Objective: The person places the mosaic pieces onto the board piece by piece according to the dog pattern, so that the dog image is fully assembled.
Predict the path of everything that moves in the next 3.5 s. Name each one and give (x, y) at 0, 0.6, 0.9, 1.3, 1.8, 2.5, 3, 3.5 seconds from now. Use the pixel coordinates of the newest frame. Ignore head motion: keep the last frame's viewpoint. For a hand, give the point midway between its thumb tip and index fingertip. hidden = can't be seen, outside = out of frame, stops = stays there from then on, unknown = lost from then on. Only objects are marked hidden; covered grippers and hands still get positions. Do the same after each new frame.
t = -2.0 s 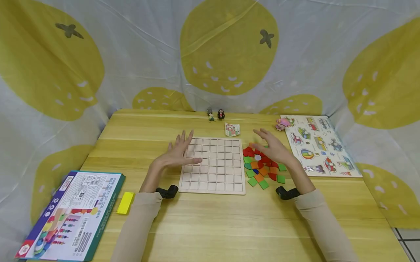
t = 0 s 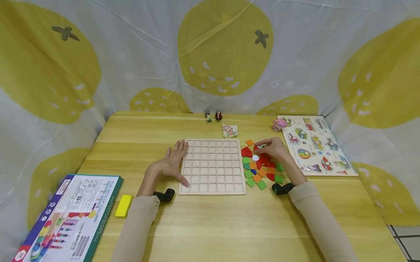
red quarter-circle tile: (255, 151) (254, 149) (222, 144) (213, 143) stops
right hand: (251, 149) (246, 147) (217, 145) (208, 142) (207, 144) (228, 139) (256, 147) (244, 142)

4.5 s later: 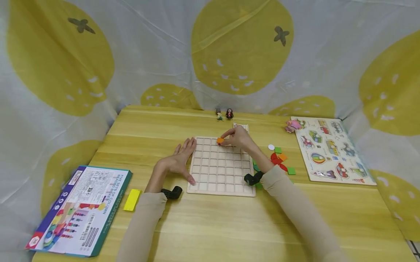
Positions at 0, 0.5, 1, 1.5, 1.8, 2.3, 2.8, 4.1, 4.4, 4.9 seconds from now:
right hand: (217, 141) (210, 142) (236, 138) (268, 147) (266, 147) (265, 149) (262, 160) (264, 152) (254, 148) (255, 147)

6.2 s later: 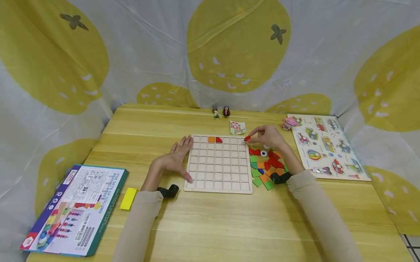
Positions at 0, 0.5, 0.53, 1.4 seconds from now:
red quarter-circle tile: (247, 138) (205, 138) stops
right hand: (244, 140) (202, 139) (202, 139) (212, 136)

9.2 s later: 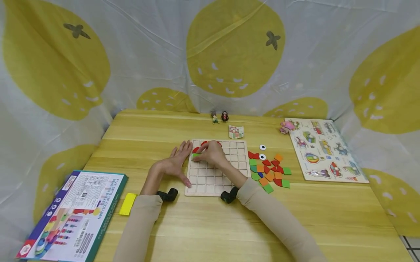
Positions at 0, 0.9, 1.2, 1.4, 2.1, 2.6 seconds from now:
right hand: (191, 158) (194, 153) (236, 148) (262, 157) (261, 161) (259, 160)

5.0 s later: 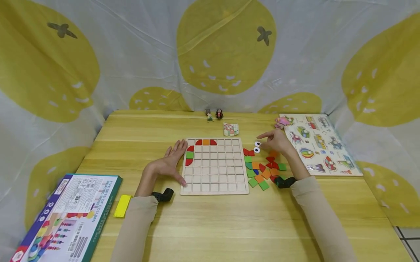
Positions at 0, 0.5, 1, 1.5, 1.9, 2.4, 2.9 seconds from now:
round white eye tile: (258, 143) (257, 143) (258, 143) (243, 141) (201, 149) (197, 148) (197, 149)
right hand: (255, 142) (253, 144) (254, 145) (239, 143) (198, 150) (192, 149) (193, 148)

